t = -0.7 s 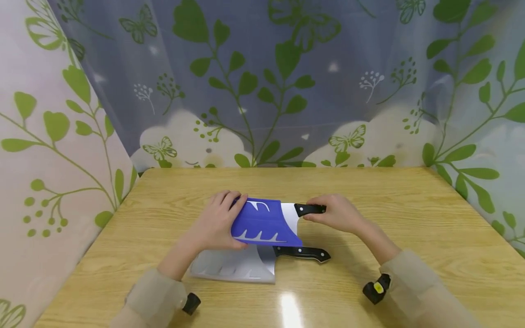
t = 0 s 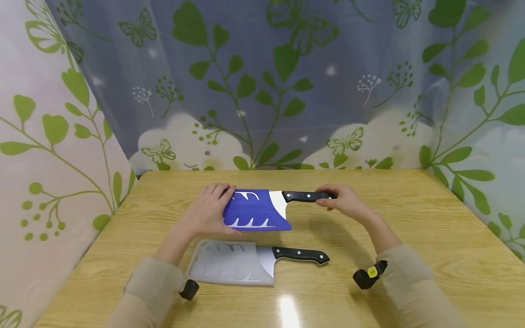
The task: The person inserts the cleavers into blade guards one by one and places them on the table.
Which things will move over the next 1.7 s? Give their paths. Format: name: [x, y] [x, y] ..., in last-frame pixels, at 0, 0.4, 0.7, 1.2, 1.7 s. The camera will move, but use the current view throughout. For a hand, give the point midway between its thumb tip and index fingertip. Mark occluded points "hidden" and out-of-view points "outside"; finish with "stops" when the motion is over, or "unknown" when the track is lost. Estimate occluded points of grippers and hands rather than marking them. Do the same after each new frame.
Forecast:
blue blade guard: [249, 210] [247, 206] [248, 209] [248, 216] [246, 220]
cleaver with black handle: [278, 200] [276, 198] [276, 202] [274, 209] [271, 214]
right hand: [313, 196] [315, 189] [314, 196] [311, 204] [307, 209]

